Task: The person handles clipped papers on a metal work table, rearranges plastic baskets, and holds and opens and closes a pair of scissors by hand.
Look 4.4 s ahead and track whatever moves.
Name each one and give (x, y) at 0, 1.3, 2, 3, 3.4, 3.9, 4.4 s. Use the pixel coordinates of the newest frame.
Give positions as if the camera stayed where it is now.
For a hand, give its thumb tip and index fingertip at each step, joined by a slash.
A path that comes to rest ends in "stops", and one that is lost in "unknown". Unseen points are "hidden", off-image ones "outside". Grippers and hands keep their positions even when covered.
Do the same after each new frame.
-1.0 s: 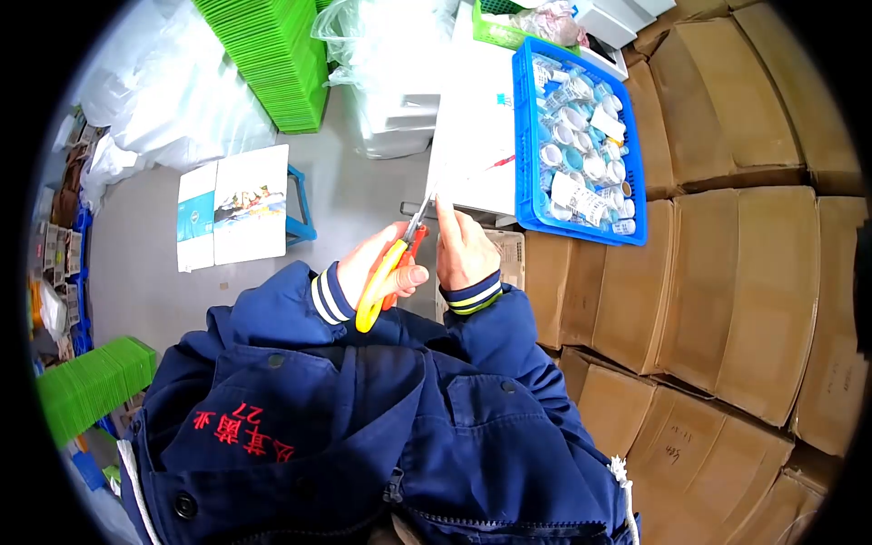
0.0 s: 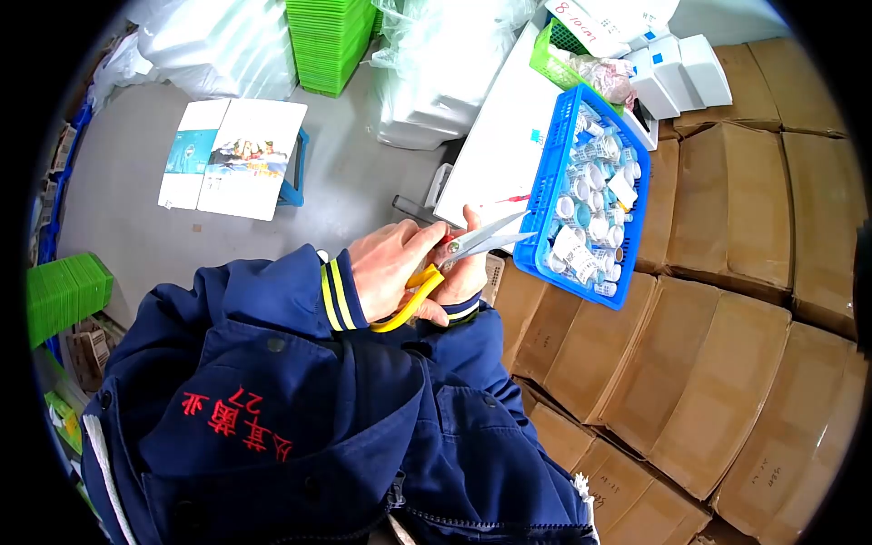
scissors with red and yellow handles: (441, 259) (421, 257) (425, 260) (421, 245) (467, 273) (493, 313) (467, 411)
left hand: (439, 317)/(449, 228) (407, 307)/(441, 222) (416, 309)/(444, 227) (420, 300)/(432, 218) (456, 320)/(487, 251) (468, 346)/(517, 307) (426, 427)/(484, 413)
right hand: (441, 240)/(465, 214) (484, 280)/(479, 266) (492, 282)/(484, 265) (529, 276)/(512, 277) (564, 307)/(555, 318) (557, 382)/(548, 383) (485, 496)/(470, 499)

